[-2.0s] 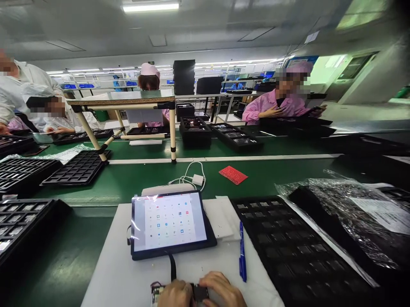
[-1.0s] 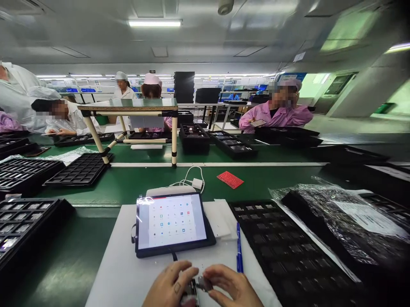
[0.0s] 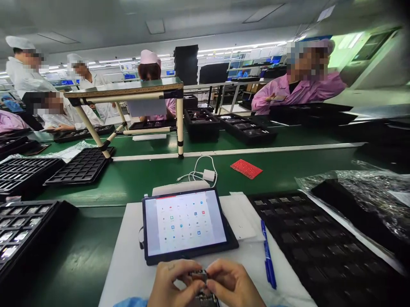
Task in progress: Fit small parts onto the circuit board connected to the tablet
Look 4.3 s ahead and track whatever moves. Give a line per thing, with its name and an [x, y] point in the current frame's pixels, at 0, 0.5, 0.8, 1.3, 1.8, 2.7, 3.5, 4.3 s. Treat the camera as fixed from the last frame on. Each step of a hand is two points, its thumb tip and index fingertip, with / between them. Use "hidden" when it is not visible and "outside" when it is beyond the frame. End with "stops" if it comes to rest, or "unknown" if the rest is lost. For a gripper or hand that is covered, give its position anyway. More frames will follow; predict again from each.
small card-slot circuit board: [198, 275] [188, 268] [192, 274] [193, 282] [198, 282] [201, 296] [200, 294] [200, 291]
small black and gold SIM card: hidden [220, 263] [226, 279] hidden hidden hidden hidden hidden
left hand: [203, 280]/[202, 270] [193, 269]/[190, 262] [198, 282]/[195, 262] [203, 303]/[200, 270] [204, 304]/[200, 269] outside/[205, 282] outside/[204, 280] outside/[203, 282]
right hand: [205, 282]/[204, 277] [223, 258]/[223, 264] [226, 272]/[220, 267] [201, 287]/[192, 265] unknown

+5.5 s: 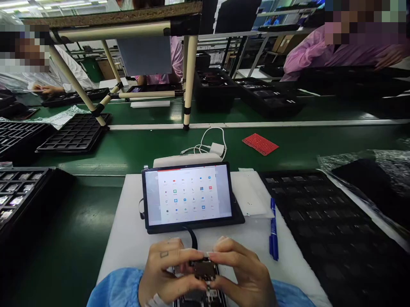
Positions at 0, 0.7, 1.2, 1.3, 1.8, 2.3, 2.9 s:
left hand: [213, 295]/[206, 256] [211, 295]/[206, 255] [210, 291]/[206, 256] [210, 291]/[206, 255] [209, 299]/[211, 262] [210, 300]/[212, 264] outside/[209, 267]
right hand: [214, 279]/[206, 258] [208, 280]/[207, 257] [208, 279]/[205, 259] [208, 279]/[205, 258] [207, 287]/[212, 271] [206, 293]/[214, 276] [208, 298]/[210, 274]

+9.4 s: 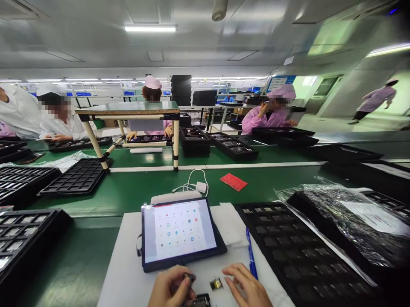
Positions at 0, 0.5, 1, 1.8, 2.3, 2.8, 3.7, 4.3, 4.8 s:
small card-slot circuit board: [188, 278] [187, 279] [184, 277] [183, 274] [185, 276] [190, 285] [195, 284] [217, 303] [218, 306]
small black and gold SIM card: [217, 284] [215, 286] [196, 264] [198, 271] [196, 275] hidden hidden hidden hidden
left hand: [191, 276]/[195, 282] [188, 278]/[189, 282] [187, 275]/[189, 268] [187, 271]/[186, 265] [190, 275]/[190, 269] [195, 285]/[196, 279] [189, 285]/[190, 292] outside outside
right hand: [228, 276]/[220, 278] [222, 288]/[219, 288] [197, 260]/[192, 261] [198, 266]/[191, 270] [195, 270]/[189, 272] [191, 286]/[190, 278] [198, 274]/[189, 281] [212, 293]/[216, 301] [216, 298]/[215, 304]

